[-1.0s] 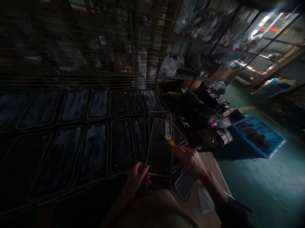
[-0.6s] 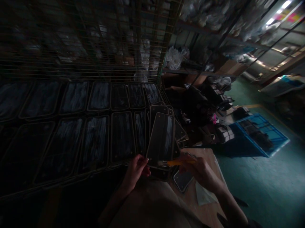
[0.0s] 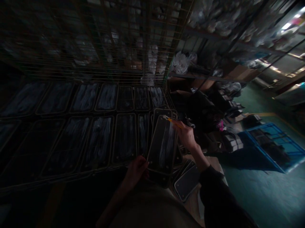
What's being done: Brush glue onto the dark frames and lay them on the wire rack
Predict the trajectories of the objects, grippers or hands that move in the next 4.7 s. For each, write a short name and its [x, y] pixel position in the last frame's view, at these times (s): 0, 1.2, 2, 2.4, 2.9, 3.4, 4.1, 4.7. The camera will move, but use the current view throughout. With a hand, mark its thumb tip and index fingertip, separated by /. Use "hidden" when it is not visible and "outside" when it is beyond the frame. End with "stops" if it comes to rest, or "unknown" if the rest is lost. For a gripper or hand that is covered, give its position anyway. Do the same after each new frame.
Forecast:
yellow-handled glue brush: [172, 121] [172, 142] [176, 148] [175, 167] [190, 150] [176, 151] [184, 116] [186, 115]
left hand: [150, 161]/[146, 163] [149, 159]/[147, 163] [150, 159]/[149, 161] [151, 159]/[149, 161] [153, 159]/[149, 160] [152, 159]/[149, 160] [151, 157]/[149, 157] [153, 156]/[151, 156]
right hand: [175, 126]/[173, 122] [178, 144]/[174, 141] [183, 155]/[178, 151] [185, 166]/[179, 168] [202, 154]/[196, 152] [186, 146]/[181, 146] [192, 120]/[188, 118] [189, 123]/[186, 118]

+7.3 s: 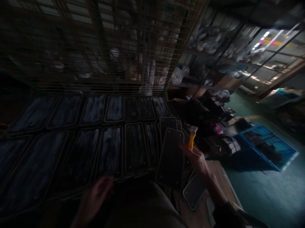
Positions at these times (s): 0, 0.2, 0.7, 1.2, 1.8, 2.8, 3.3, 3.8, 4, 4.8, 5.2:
yellow-handled glue brush: [192, 140] [193, 139] [193, 140] [188, 150] [186, 167] [188, 138] [176, 167] [183, 136] [180, 146] [182, 144] [185, 134]
dark rounded panel with tan edge: [171, 157] [172, 157] [172, 157] [172, 157] [173, 152] stops
left hand: [114, 179]/[112, 179] [158, 182]/[154, 182] [163, 175]/[158, 177] [161, 174]/[158, 177] [162, 168]/[159, 171] [162, 166]/[159, 168] stops
right hand: [185, 152]/[179, 146] [191, 155]/[184, 146] [199, 146]/[195, 142] [192, 160]/[188, 155] [196, 161]/[191, 163] [196, 136]/[193, 136] [185, 171]/[181, 170] [191, 136]/[189, 137] [188, 141]/[186, 141] [188, 147]/[185, 145] [189, 139]/[185, 137]

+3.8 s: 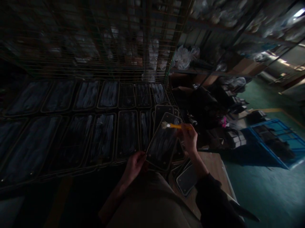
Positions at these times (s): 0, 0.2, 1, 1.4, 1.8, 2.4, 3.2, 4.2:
yellow-handled glue brush: [175, 126] [170, 137] [174, 135] [178, 124] [178, 159] [176, 154] [174, 154] [185, 128]
right hand: [184, 127]/[182, 128] [179, 132]/[178, 132] [180, 139]/[177, 136] [182, 130]/[179, 128] [188, 165]/[185, 162] [188, 150]/[185, 149] [186, 149]/[182, 148] [194, 132]/[192, 131]

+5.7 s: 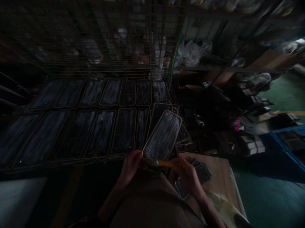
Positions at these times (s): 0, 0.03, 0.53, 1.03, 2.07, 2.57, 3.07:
yellow-handled glue brush: [164, 163] [167, 162] [192, 137] [205, 139] [178, 135] [177, 135] [181, 138]
dark rounded panel with tan edge: [163, 137] [162, 137] [161, 140] [174, 136] [103, 133] [97, 134] [91, 135]
dark rounded panel with tan edge: hidden hidden hidden [151, 118] [150, 125] [149, 127] [147, 127]
left hand: [143, 153]/[144, 154] [143, 153]/[144, 154] [146, 154]/[146, 154] [143, 150]/[148, 145] [47, 149]/[55, 142] [40, 155]/[44, 153] [78, 153]/[77, 153]
right hand: [176, 163]/[173, 163] [179, 162]/[176, 161] [198, 146]/[197, 141] [200, 156]/[203, 145] [163, 145]/[170, 138] [163, 145]/[170, 138] [170, 146]/[170, 138]

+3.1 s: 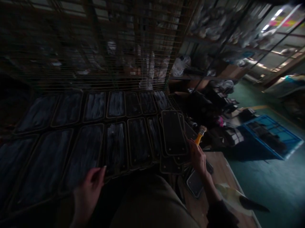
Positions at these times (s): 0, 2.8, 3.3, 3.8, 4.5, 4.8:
yellow-handled glue brush: [198, 138] [232, 195] [235, 206] [221, 177] [194, 121] [190, 121]
dark rounded panel with tan edge: [173, 133] hidden hidden [180, 137] stops
right hand: [191, 147]/[188, 140] [240, 198]/[234, 197] [239, 201]/[235, 200] unknown

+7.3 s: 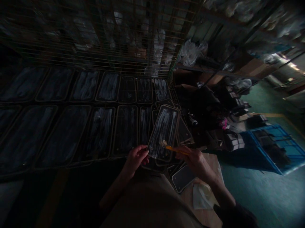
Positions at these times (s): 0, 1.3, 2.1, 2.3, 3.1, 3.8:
yellow-handled glue brush: [173, 149] [178, 145] [178, 159] [178, 147] [190, 142] [193, 141]
left hand: [149, 151]/[148, 148] [152, 152]/[150, 157] [152, 151]/[150, 158] [151, 152]/[149, 157] [156, 145]/[157, 155] [162, 147]/[157, 155]
right hand: [180, 152]/[174, 148] [182, 143]/[177, 140] [188, 160]/[182, 156] [186, 149]/[181, 146] [178, 153]/[178, 145] [171, 144]/[178, 138]

